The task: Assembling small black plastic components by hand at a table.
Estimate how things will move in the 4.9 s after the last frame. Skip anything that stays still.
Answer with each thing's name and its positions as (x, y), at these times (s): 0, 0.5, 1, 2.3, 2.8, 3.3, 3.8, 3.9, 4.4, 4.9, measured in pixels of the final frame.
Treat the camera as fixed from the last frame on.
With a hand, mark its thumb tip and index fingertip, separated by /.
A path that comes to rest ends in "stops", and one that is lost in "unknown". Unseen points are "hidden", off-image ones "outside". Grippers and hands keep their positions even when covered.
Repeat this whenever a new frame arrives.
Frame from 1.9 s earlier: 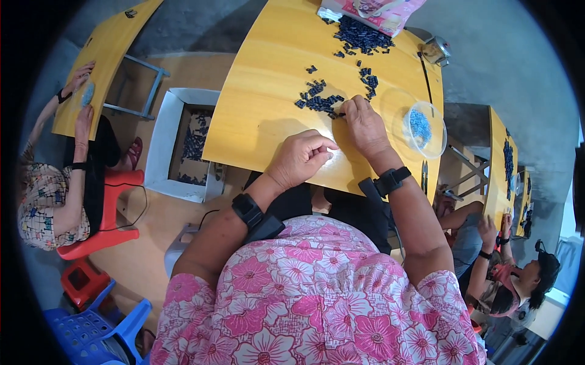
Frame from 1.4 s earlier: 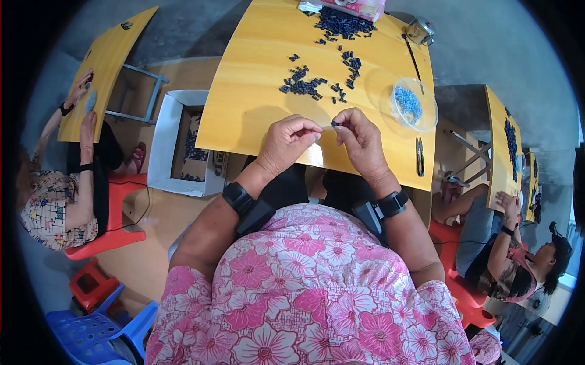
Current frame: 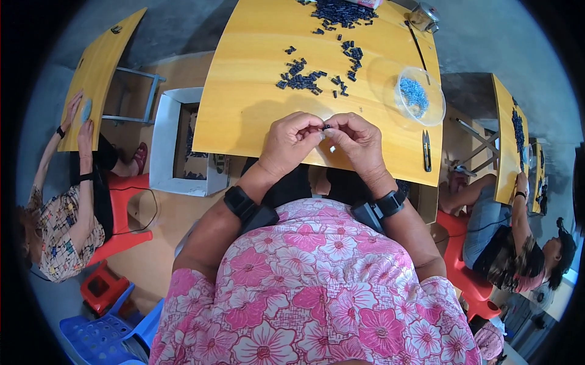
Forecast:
right hand: (327, 132)/(326, 126) (326, 133)/(324, 126) (355, 120)/(356, 118) (363, 114)/(364, 112) (353, 118)/(355, 115) (337, 126)/(338, 120) (335, 126)/(335, 120) (334, 125)/(335, 119) (332, 125)/(333, 122) (334, 130)/(330, 123)

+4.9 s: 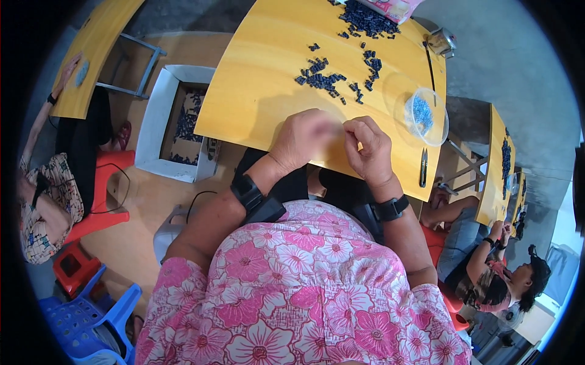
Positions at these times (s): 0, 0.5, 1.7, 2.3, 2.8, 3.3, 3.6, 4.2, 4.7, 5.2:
small black plastic piece: (335, 129) (335, 130) hidden (335, 130) (337, 133) (331, 141) (336, 147) stops
small black plastic piece: hidden hidden hidden hidden hidden (358, 135) (354, 140) (345, 141) stops
left hand: (330, 134)/(330, 130) (332, 136)/(330, 132) (334, 134)/(332, 131) (332, 135)/(330, 132) (336, 137)/(333, 133) (327, 149)/(325, 146) (330, 153)/(326, 150) (331, 152)/(330, 151) stops
right hand: (345, 136)/(344, 128) (347, 126)/(348, 127) (342, 105)/(343, 100) (345, 120)/(348, 120) (353, 123)/(352, 116) (361, 135)/(357, 127) (358, 138)/(352, 132) (350, 138)/(342, 134) (348, 140)/(343, 136) (347, 142)/(343, 137)

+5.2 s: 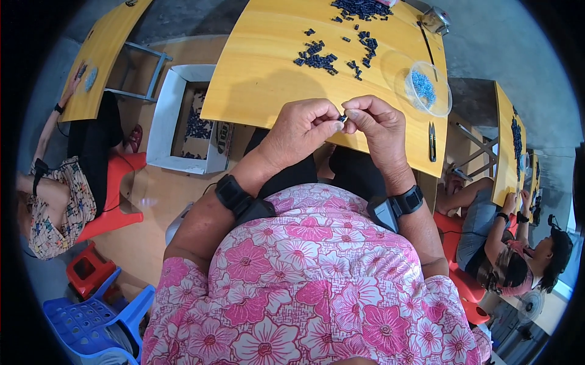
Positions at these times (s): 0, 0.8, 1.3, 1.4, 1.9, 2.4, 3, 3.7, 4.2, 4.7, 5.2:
small black plastic piece: (341, 119) (339, 117) (338, 115) (337, 115) (340, 112) (340, 116) (338, 118) (336, 120) (342, 118) (412, 100) (473, 147)
small black plastic piece: (345, 113) (343, 112) (341, 111) (340, 111) (344, 109) (341, 115) (339, 116) (337, 118) (343, 116) (413, 100) (474, 147)
left hand: (335, 124)/(335, 124) (334, 120)/(334, 122) (334, 120)/(335, 123) (334, 120)/(335, 123) (333, 118)/(333, 118) (333, 120)/(334, 114) (331, 120)/(334, 111) (349, 130)/(346, 110) (347, 129)/(345, 108) (329, 119)/(338, 103) (317, 117)/(326, 105)
right hand: (347, 114)/(343, 108) (351, 110)/(339, 105) (346, 118)/(337, 105) (344, 119)/(336, 106) (354, 108)/(343, 104) (348, 109)/(333, 125) (346, 114)/(331, 121) (341, 128)/(333, 116) (342, 127)/(336, 116) (406, 106)/(408, 98) (469, 151)/(471, 144)

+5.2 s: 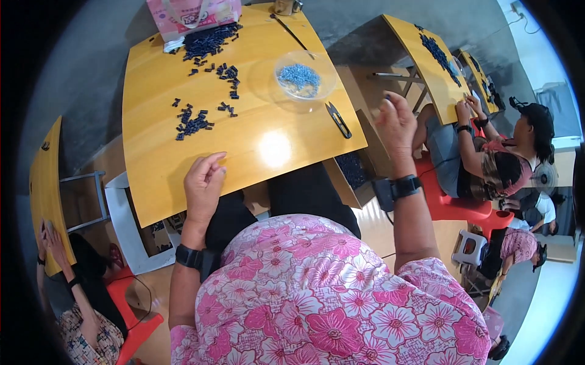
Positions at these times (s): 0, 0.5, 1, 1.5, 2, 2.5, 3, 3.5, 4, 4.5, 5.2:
small black plastic piece: hidden (222, 110) (222, 110) (224, 111) (223, 148) (225, 156) (220, 159) (220, 156) (217, 158) (219, 160) (213, 159)
left hand: (222, 170)/(223, 156) (226, 171)/(229, 159) (229, 171)/(232, 163) (230, 170)/(232, 162) (226, 163)/(222, 159) (220, 159)/(226, 162) (216, 159)/(223, 165) (221, 160)/(224, 159) (221, 160)/(224, 152) (226, 162)/(228, 161) (219, 163)/(219, 162)
right hand: (382, 102)/(381, 94) (382, 125)/(383, 117) (248, 112)/(246, 106) (232, 112)/(232, 110) (234, 144)/(234, 140) (232, 157)/(227, 152) (227, 158)/(223, 155) (229, 157)/(227, 152) (231, 159)/(222, 153) (232, 162)/(220, 152) (237, 132)/(226, 125)

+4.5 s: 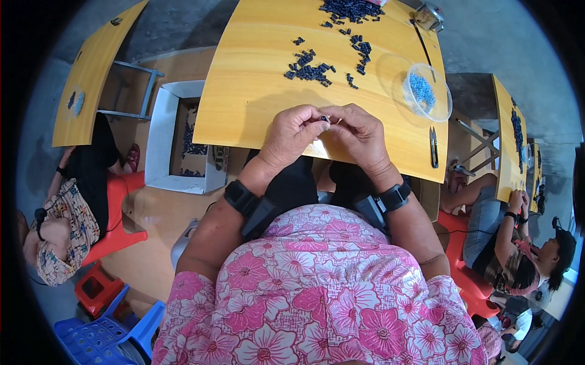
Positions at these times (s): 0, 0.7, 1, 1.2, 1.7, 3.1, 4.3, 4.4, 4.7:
small black plastic piece: (324, 119) (319, 114) (299, 90) (291, 73) (325, 10) hidden hidden hidden hidden
left hand: (324, 124)/(325, 124) (318, 121)/(318, 120) (295, 99)/(295, 95) (287, 80)/(285, 76) (321, 18)/(319, 15) (346, 9)/(343, 4) stops
right hand: (331, 127)/(326, 111) (350, 102)/(344, 90) (368, 52)/(370, 43) (370, 39)/(379, 29) (370, 18)/(386, 10) (367, 13)/(372, 8) (356, 11)/(366, 3) (355, 11)/(366, 2) (352, 14)/(363, 6)

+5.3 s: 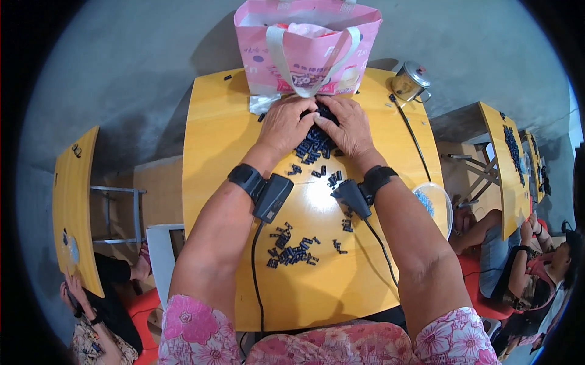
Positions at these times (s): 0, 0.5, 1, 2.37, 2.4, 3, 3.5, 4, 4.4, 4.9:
small black plastic piece: hidden hidden hidden (252, 190) (253, 191) (256, 201) stops
large pile of black plastic pieces: (317, 130) (314, 150) (303, 197) (301, 221) stops
small black plastic piece: hidden hidden (358, 89) (358, 89) (358, 89) (358, 91) (356, 102) (330, 120) (327, 146) (341, 151)
left hand: (314, 114)/(312, 109) (312, 126)/(309, 121) (300, 167)/(297, 161) (252, 194)/(247, 192) (252, 195)/(247, 193) (256, 206)/(251, 203) stops
right hand: (315, 119)/(323, 98) (310, 129)/(315, 111) (299, 171)/(306, 148) (367, 112)/(369, 97) (367, 110)/(369, 95) (351, 101)/(361, 77) (359, 108)/(359, 95) (355, 113)/(357, 99) (355, 101)/(360, 78) (356, 102)/(355, 85)

